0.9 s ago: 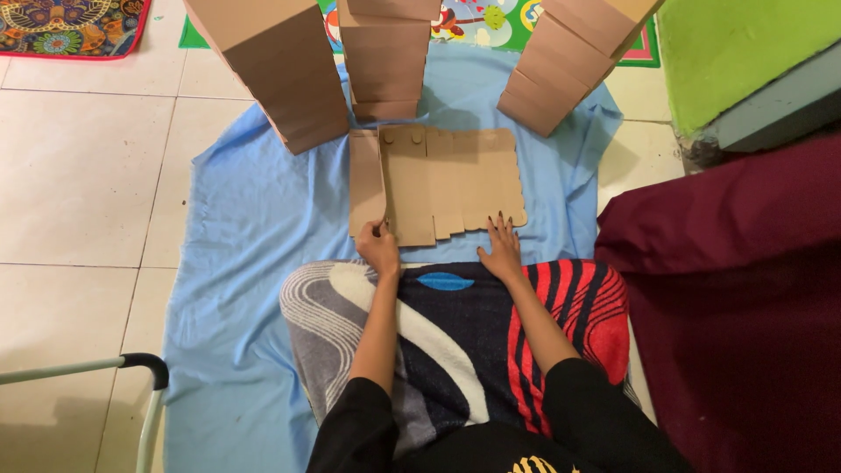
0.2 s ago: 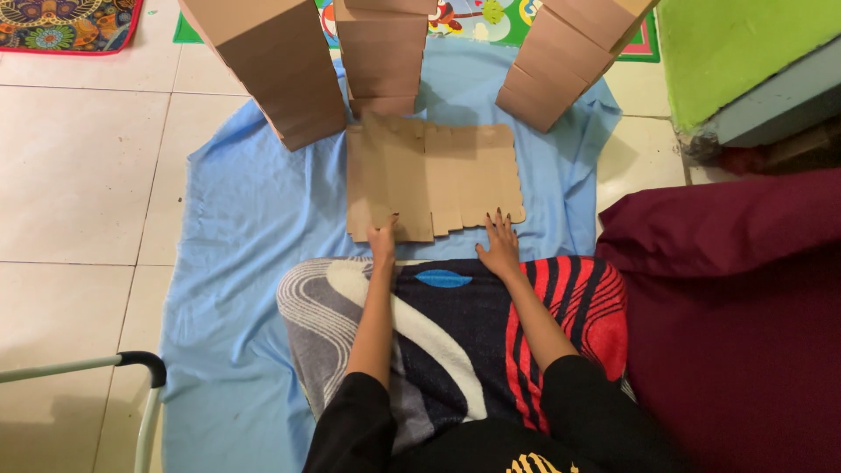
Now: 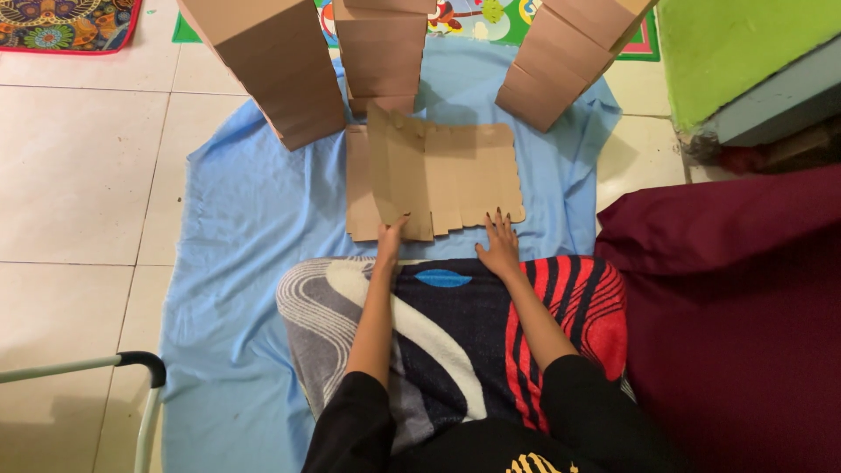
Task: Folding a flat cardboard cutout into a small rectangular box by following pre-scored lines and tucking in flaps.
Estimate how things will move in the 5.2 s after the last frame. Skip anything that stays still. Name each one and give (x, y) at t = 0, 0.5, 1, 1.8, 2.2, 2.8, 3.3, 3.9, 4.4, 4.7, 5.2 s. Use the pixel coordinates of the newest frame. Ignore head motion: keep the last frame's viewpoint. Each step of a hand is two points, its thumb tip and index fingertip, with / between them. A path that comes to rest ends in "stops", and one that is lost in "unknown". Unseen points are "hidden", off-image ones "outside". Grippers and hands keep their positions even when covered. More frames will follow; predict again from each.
flat brown cardboard box cutout: (442, 177) (439, 174) (442, 175) (438, 172) (446, 179) (450, 185) (449, 193) (478, 196) (485, 209) (487, 217) (462, 175)
left hand: (411, 212)/(399, 209) (400, 220)/(398, 213) (421, 230)/(415, 233) (425, 223)/(415, 214) (429, 232)/(421, 219) (421, 227)/(419, 214) (362, 210)/(384, 206) (422, 248)/(422, 215) (428, 259)/(437, 240) (417, 248)/(423, 227) (394, 229)/(405, 236)
right hand: (477, 243)/(486, 214) (475, 247)/(488, 215) (463, 251)/(465, 220) (461, 245)/(468, 216) (468, 240)/(472, 229) (476, 238)/(474, 227) (488, 234)/(487, 219) (535, 226)/(543, 229) (524, 220)/(525, 228) (527, 214)/(536, 212) (521, 208)/(524, 210)

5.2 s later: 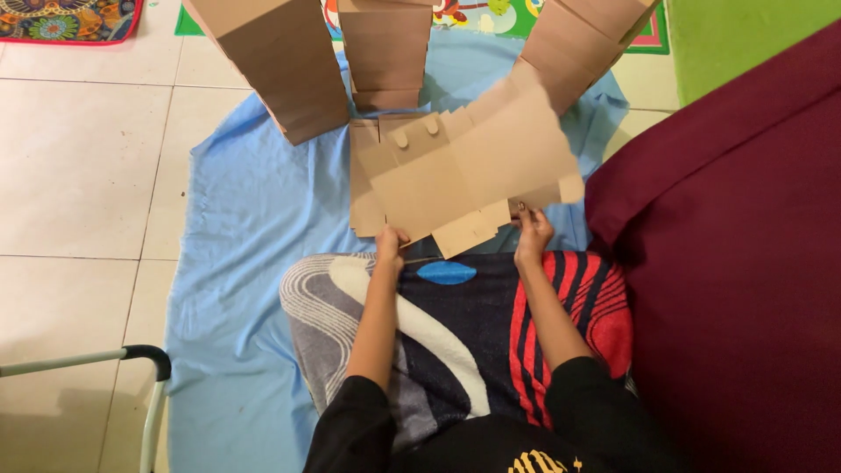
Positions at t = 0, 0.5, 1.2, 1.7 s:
flat brown cardboard box cutout: (463, 171) (425, 164) (410, 163) (413, 164)
left hand: (394, 224)/(405, 232) (429, 231)/(419, 226) (427, 233)/(419, 231) (440, 239)/(447, 248)
right hand: (522, 204)/(524, 206) (508, 153)/(512, 128) (485, 216)/(478, 211) (460, 230)/(462, 227)

